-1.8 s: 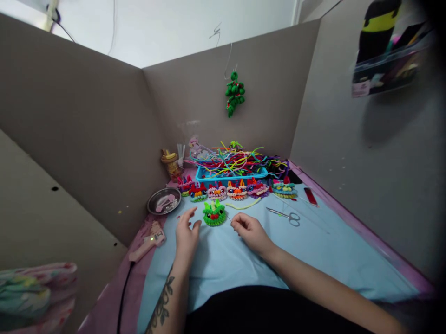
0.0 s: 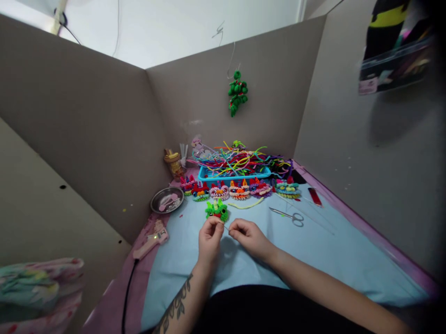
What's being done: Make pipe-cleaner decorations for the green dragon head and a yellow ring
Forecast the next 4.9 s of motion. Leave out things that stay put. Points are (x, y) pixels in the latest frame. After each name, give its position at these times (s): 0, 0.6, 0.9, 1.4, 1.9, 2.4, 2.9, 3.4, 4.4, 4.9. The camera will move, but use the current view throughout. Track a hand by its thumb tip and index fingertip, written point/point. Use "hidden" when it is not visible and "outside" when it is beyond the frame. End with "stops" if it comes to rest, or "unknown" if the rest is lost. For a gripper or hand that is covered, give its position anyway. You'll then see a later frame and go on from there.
left hand: (221, 224)/(221, 226) (223, 225)/(223, 227) (222, 223)/(222, 224) (220, 222)/(220, 223) (220, 222)/(219, 223) (204, 220)/(202, 218) (224, 223)/(224, 224) (216, 223)/(219, 229) (224, 226)/(226, 229) (223, 227)/(225, 231)

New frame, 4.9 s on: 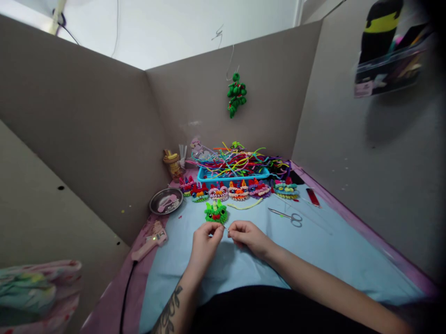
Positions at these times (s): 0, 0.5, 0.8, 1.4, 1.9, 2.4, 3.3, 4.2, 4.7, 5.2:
pink hot glue gun: (151, 241) (151, 241) (151, 241) (151, 241) (156, 236) (166, 226) (216, 243) (197, 220) (187, 226) (212, 241)
small thin pipe-cleaner piece: (226, 229) (229, 231) (227, 229) (227, 223) (227, 222) (227, 222) (229, 221) (223, 203) (224, 209) (225, 209)
left hand: (222, 228)/(224, 231) (218, 223)/(220, 224) (223, 224)/(224, 226) (144, 239)/(144, 239) (154, 240)/(151, 233) (173, 234)/(169, 225) (213, 253)/(215, 252) (210, 220)/(207, 217) (200, 233)/(198, 230) (205, 251)/(203, 245)
right hand: (229, 234)/(230, 238) (230, 233)/(231, 237) (230, 234)/(231, 239) (233, 227)/(229, 227) (234, 226)/(230, 226) (234, 225)/(229, 225) (234, 226)/(229, 224) (223, 205)/(228, 208) (225, 213)/(226, 215) (227, 213)/(228, 216)

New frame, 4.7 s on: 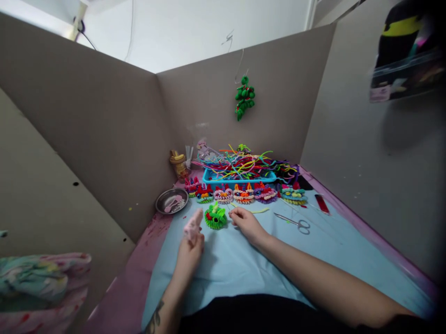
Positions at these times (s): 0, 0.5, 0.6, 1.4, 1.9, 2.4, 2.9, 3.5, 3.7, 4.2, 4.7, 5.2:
pink hot glue gun: (193, 226) (216, 243) (215, 243) (216, 241) (216, 242) (216, 241) (215, 242) (216, 244) (216, 244) (216, 245) (196, 245) (165, 228)
left hand: (204, 234)/(203, 231) (208, 252)/(207, 246) (208, 252)/(206, 247) (210, 251)/(205, 247) (210, 250)/(206, 246) (209, 250)/(205, 247) (209, 250)/(205, 247) (209, 252)/(205, 249) (209, 252)/(206, 248) (208, 253)/(208, 245) (195, 253)/(190, 240) (165, 234)/(161, 228)

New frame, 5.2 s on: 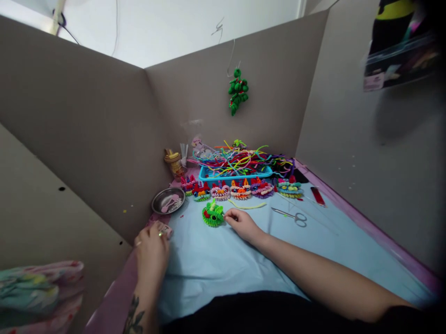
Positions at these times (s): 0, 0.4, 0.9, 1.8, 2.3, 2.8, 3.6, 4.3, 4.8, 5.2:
green pipe-cleaner dragon head: (213, 214) (213, 214) (221, 208) (221, 209) (220, 209) stops
pink hot glue gun: (162, 230) (157, 239) stops
left hand: (162, 236)/(157, 231) (202, 220)/(194, 210) (218, 213)/(216, 209) stops
right hand: (226, 219)/(226, 221) (224, 223)/(222, 224) (230, 214)/(229, 214) (234, 210)/(224, 206) stops

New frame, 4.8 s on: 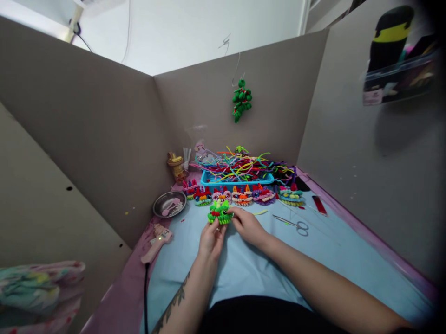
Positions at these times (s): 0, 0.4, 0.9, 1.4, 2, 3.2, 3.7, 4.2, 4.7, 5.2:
green pipe-cleaner dragon head: (220, 212) (219, 212) (219, 212) (218, 212) (218, 212) (217, 210) (223, 214) (223, 224) stops
left hand: (218, 219)/(216, 214) (217, 219)/(216, 214) (217, 219)/(216, 214) (217, 219)/(215, 214) (216, 219)/(215, 213) (220, 218)/(214, 209) (228, 222)/(219, 212) (203, 228)/(194, 211) (212, 234)/(209, 220) (216, 230)/(219, 234)
right hand: (235, 219)/(226, 214) (236, 217)/(226, 213) (232, 219)/(226, 213) (234, 218)/(225, 213) (236, 219)/(224, 212) (235, 218)/(226, 211) (239, 206)/(236, 201) unknown

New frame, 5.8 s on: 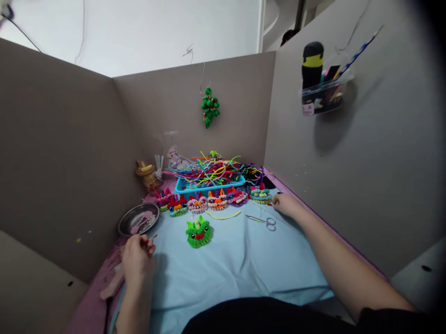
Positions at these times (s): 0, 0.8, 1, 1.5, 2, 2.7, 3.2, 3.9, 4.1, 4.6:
pink and purple pipe-cleaner lion head: (164, 199) (164, 199) (164, 199) (164, 199) (161, 180) (166, 192) (145, 225) (164, 228) (183, 222) (187, 221)
red and green pipe-cleaner lion head: (178, 206) (178, 206) (178, 206) (178, 206) (178, 206) (176, 207) (175, 208) (166, 191) (166, 212) (165, 213)
left hand: (147, 233)/(145, 241) (185, 240)/(185, 247) (160, 244)/(165, 244) (155, 190)/(156, 188) (160, 175)/(159, 177) (160, 199)/(165, 186) (133, 228)/(130, 222) (148, 227)/(158, 221) (148, 221)/(165, 211) (155, 224)/(162, 210)
right hand: (275, 204)/(274, 203) (217, 222)/(216, 225) (230, 198)/(228, 201) (225, 189)/(225, 193) (220, 201)/(220, 206) (177, 191)/(175, 199) (180, 200)/(176, 198) (161, 183)/(163, 180) (158, 200)/(160, 195) (247, 179)/(250, 178)

